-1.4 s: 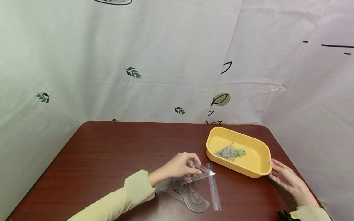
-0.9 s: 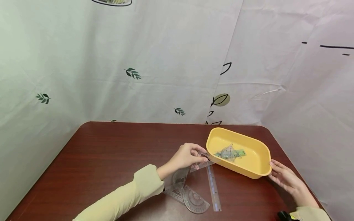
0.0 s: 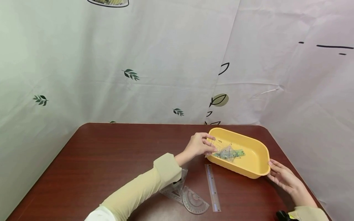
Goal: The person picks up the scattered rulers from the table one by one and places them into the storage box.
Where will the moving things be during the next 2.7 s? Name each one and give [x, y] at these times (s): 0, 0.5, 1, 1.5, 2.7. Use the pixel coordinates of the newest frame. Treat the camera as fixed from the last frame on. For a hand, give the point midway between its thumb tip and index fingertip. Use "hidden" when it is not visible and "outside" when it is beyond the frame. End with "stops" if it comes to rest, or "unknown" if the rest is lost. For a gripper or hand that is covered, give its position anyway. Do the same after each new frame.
clear plastic triangle ruler: [216, 147] [219, 145] [222, 147] [224, 150] [227, 153]
left hand: [215, 147] [216, 144] [218, 147] [220, 148] [221, 153]

